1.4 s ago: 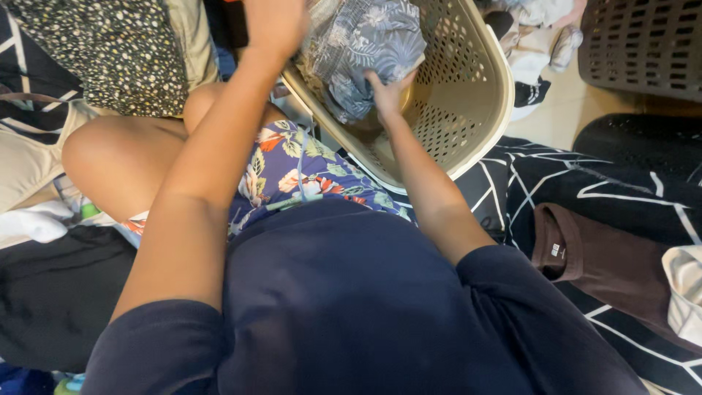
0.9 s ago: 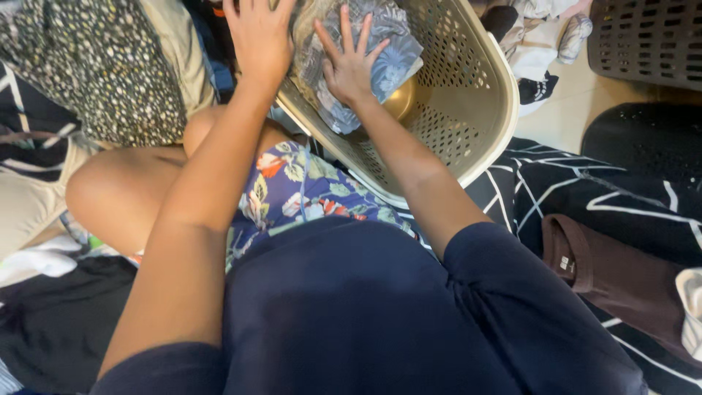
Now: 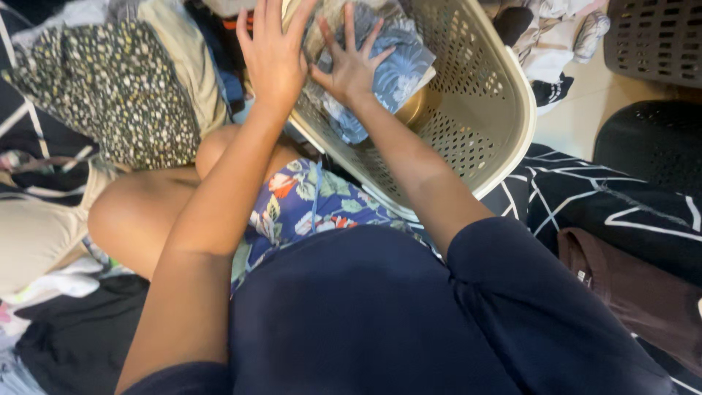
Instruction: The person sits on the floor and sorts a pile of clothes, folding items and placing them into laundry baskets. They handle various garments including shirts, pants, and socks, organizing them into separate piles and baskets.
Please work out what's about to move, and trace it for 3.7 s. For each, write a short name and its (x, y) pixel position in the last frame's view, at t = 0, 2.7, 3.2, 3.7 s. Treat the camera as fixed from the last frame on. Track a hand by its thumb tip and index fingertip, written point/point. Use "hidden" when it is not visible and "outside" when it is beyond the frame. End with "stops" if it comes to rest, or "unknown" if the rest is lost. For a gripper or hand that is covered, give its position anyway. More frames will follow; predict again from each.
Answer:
beige perforated laundry basket: (419, 99) (333, 88) (351, 70) (378, 43)
blue-grey leaf-print shorts: (382, 68) (284, 19) stops
right hand: (309, 72)/(318, 21) (469, 79)/(470, 84) (517, 57)/(527, 47) (466, 50)/(475, 25)

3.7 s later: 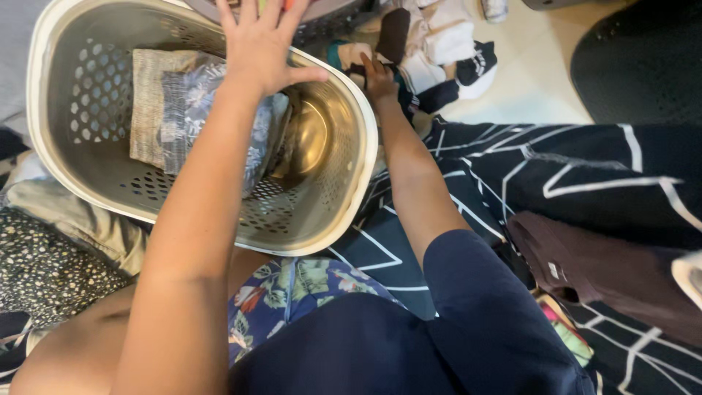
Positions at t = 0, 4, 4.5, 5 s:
beige perforated laundry basket: (203, 126) (211, 166) (210, 177) (207, 189)
right hand: (361, 71)/(357, 47) (314, 107)/(328, 86) unknown

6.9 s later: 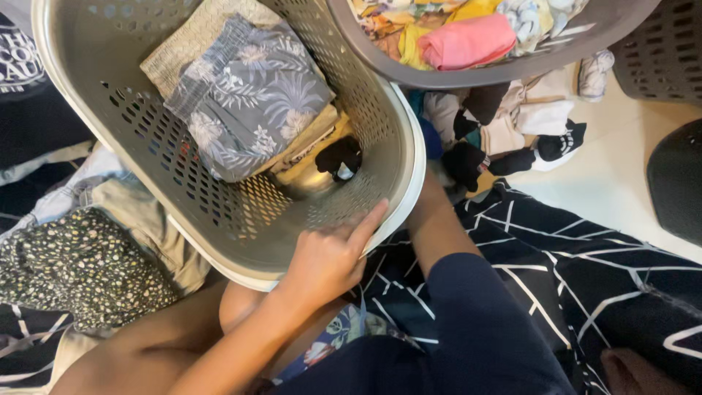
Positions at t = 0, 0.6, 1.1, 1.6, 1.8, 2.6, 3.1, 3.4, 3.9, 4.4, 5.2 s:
beige perforated laundry basket: (233, 129) (251, 155) (302, 213) (301, 212) (304, 203) (282, 175) (303, 204) (299, 199) (290, 189) stops
blue and black socks: (431, 140) (446, 145) (481, 251) (327, 182) stops
left hand: (356, 252)/(383, 201) (383, 229)/(398, 173) (296, 206)/(266, 168) (240, 187)/(216, 167) (233, 190)/(224, 170) (234, 182)/(229, 175) (226, 180)/(217, 172) unknown
right hand: (374, 142)/(381, 130) (422, 146)/(433, 131) (494, 162)/(527, 143) (436, 155)/(443, 147) (444, 149)/(450, 141) (408, 154)/(412, 150) unknown

